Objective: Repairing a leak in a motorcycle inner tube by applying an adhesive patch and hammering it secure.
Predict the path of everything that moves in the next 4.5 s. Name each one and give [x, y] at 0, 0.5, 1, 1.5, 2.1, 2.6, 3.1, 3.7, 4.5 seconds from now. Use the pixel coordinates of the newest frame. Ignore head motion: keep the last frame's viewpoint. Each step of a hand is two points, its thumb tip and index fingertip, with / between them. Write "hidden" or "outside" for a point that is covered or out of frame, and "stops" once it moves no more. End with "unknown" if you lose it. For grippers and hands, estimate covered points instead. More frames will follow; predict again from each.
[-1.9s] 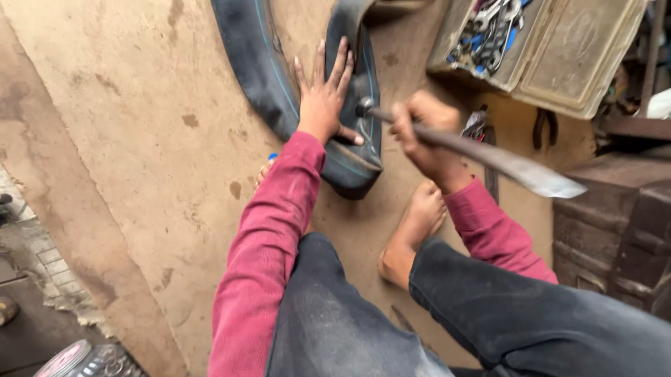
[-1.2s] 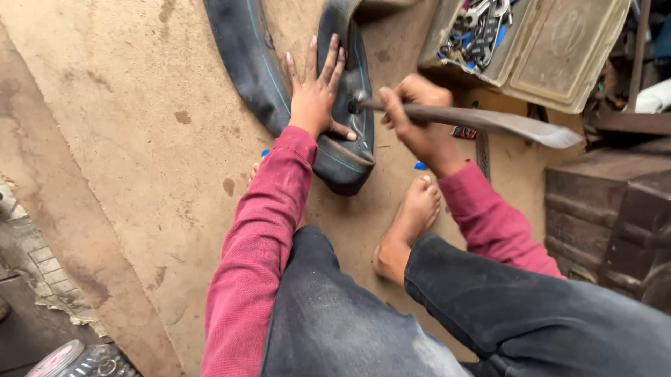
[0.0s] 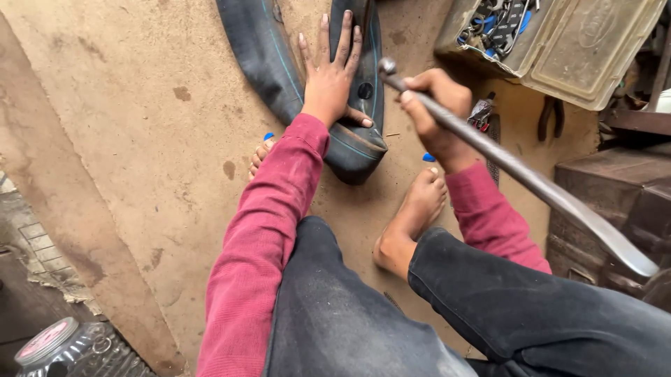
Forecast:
long steel tire lever: [512, 164] [495, 123] [521, 94] [511, 134] [501, 103] [504, 132] [493, 112] [486, 103] [513, 102]
right hand: [402, 93]/[405, 88] [396, 82]/[401, 86] [404, 73]/[404, 77] [401, 87]/[403, 84] [393, 84]/[401, 94] [402, 85]/[410, 99] [397, 84]/[409, 93] [444, 78]/[449, 86] [457, 60]/[446, 77]

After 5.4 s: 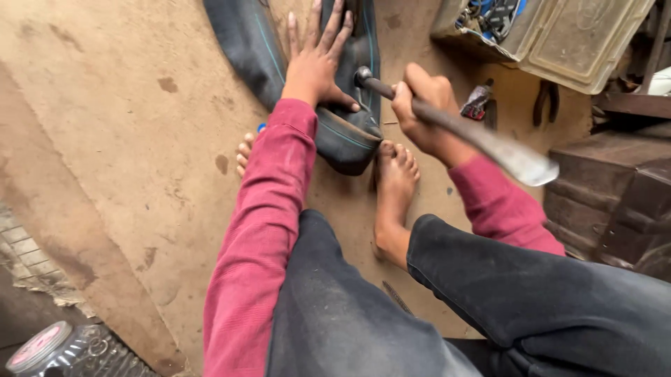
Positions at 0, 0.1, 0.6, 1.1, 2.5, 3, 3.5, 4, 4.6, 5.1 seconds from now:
long steel tire lever: [456, 126] [459, 119] [494, 146] [455, 134] [470, 141] [436, 120] [455, 106] [448, 81] [480, 137] [434, 117]
right hand: [405, 83]/[415, 98] [394, 79]/[408, 92] [400, 88]/[414, 104] [395, 99]/[409, 111] [414, 86]/[420, 95] [400, 79]/[410, 88] [414, 76]/[421, 91] [401, 56]/[413, 69] [427, 65]/[431, 81] [407, 77]/[416, 87]

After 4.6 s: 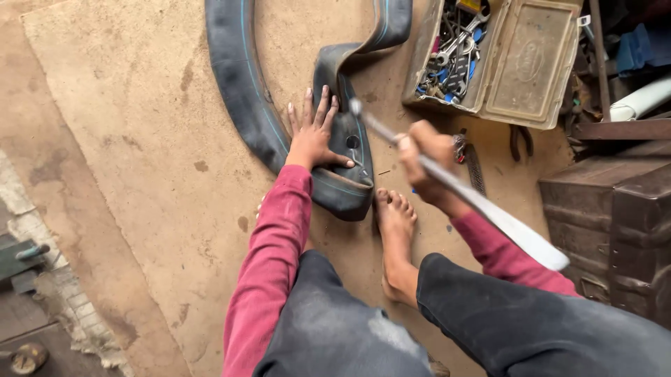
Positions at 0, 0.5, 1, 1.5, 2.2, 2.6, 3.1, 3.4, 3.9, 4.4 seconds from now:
long steel tire lever: [456, 185] [417, 173] [415, 159] [418, 152] [425, 166] [430, 180] [435, 178] [458, 187] [431, 181] [425, 165]
left hand: [349, 170]/[333, 96] [348, 164]/[332, 91] [348, 168]/[333, 95] [346, 166]/[332, 92] [346, 165]/[331, 92] [346, 165]/[332, 92] [335, 164]/[334, 91] stops
right hand: [401, 136]/[407, 146] [388, 145]/[398, 151] [382, 136]/[392, 142] [381, 137]/[391, 143] [389, 138]/[399, 145] [385, 144]/[393, 150] [396, 144]/[402, 153] [402, 144]/[408, 154] [389, 149]/[401, 154] [386, 147]/[394, 154]

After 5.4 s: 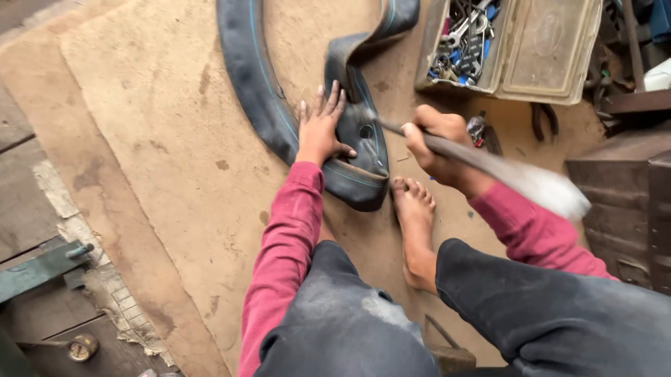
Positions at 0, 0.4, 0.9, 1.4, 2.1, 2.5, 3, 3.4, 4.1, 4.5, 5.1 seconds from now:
long steel tire lever: [467, 156] [456, 142] [427, 99] [440, 146] [493, 154] [476, 161] [484, 173] [464, 137] [464, 192] [493, 186] [434, 178]
left hand: [350, 161]/[345, 90] [350, 161]/[346, 91] [351, 161]/[347, 91] [352, 171]/[346, 101] [350, 169]/[345, 100] [351, 167]/[347, 97] [354, 168]/[349, 98] [379, 165]/[341, 104] [371, 177]/[348, 105] stops
right hand: [407, 130]/[418, 137] [396, 128]/[411, 133] [387, 118]/[403, 122] [394, 139]/[404, 147] [396, 121]/[403, 133] [393, 124]/[398, 133] [398, 134]/[398, 136] [405, 133]/[406, 143] [404, 155]/[407, 161] [411, 149]/[410, 158] [390, 158]/[398, 160]

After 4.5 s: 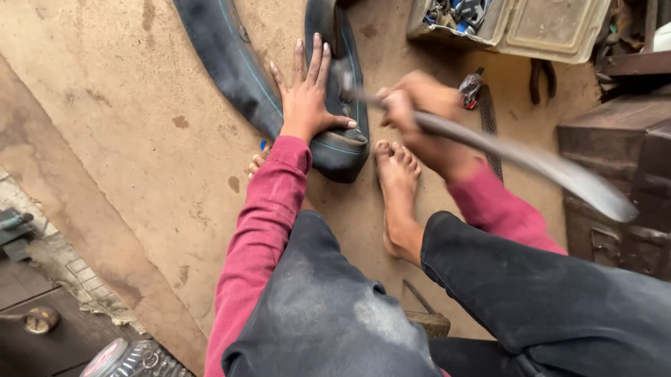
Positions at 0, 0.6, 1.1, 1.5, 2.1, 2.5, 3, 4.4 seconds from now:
long steel tire lever: [482, 142] [415, 133] [467, 104] [460, 146] [461, 151] [454, 157] [446, 121] [502, 106]
left hand: [350, 131]/[321, 46] [346, 131]/[320, 45] [348, 130]/[320, 43] [347, 130]/[318, 42] [348, 134]/[318, 47] [352, 128]/[317, 42] [350, 122]/[314, 33] [357, 128]/[324, 43]
right hand: [390, 97]/[389, 108] [366, 108]/[375, 111] [377, 78]/[384, 91] [374, 75]/[371, 80] [380, 84]/[382, 93] [379, 93]/[382, 101] [382, 79]/[383, 90] [386, 71]/[393, 80]

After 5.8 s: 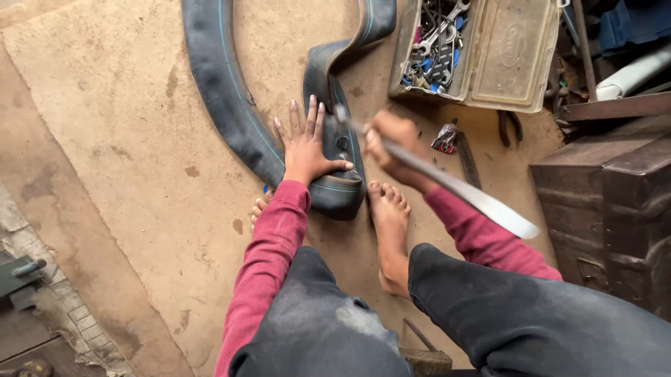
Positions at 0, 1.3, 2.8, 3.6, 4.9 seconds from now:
long steel tire lever: [432, 173] [436, 194] [420, 169] [416, 165] [425, 172]
right hand: [369, 136]/[371, 136] [372, 155]/[372, 151] [367, 150]/[373, 149] [365, 153]/[372, 150] [368, 152]/[378, 150]

